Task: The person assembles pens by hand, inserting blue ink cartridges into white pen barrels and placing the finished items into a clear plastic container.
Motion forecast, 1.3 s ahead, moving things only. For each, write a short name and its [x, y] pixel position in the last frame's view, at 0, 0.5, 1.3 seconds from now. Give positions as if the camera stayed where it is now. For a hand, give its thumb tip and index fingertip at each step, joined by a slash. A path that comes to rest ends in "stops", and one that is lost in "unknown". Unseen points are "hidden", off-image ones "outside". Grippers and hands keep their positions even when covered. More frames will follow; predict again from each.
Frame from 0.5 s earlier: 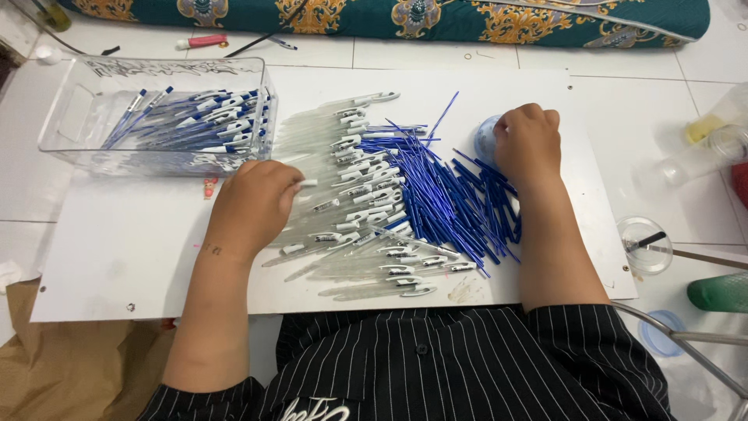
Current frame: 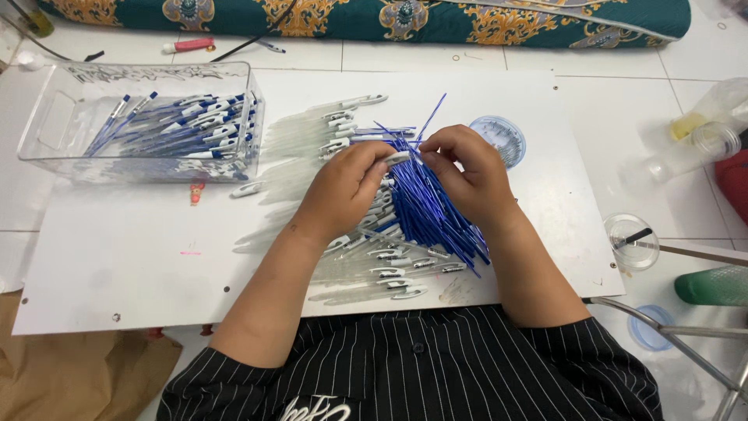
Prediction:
clear pen barrel with white clip: [394, 158] [394, 169] [367, 148]
left hand: [382, 162]/[398, 153] [383, 171]/[397, 161] [355, 152]/[367, 144]
right hand: [424, 153]/[421, 149] [410, 159]/[402, 144] [427, 158]/[419, 154]

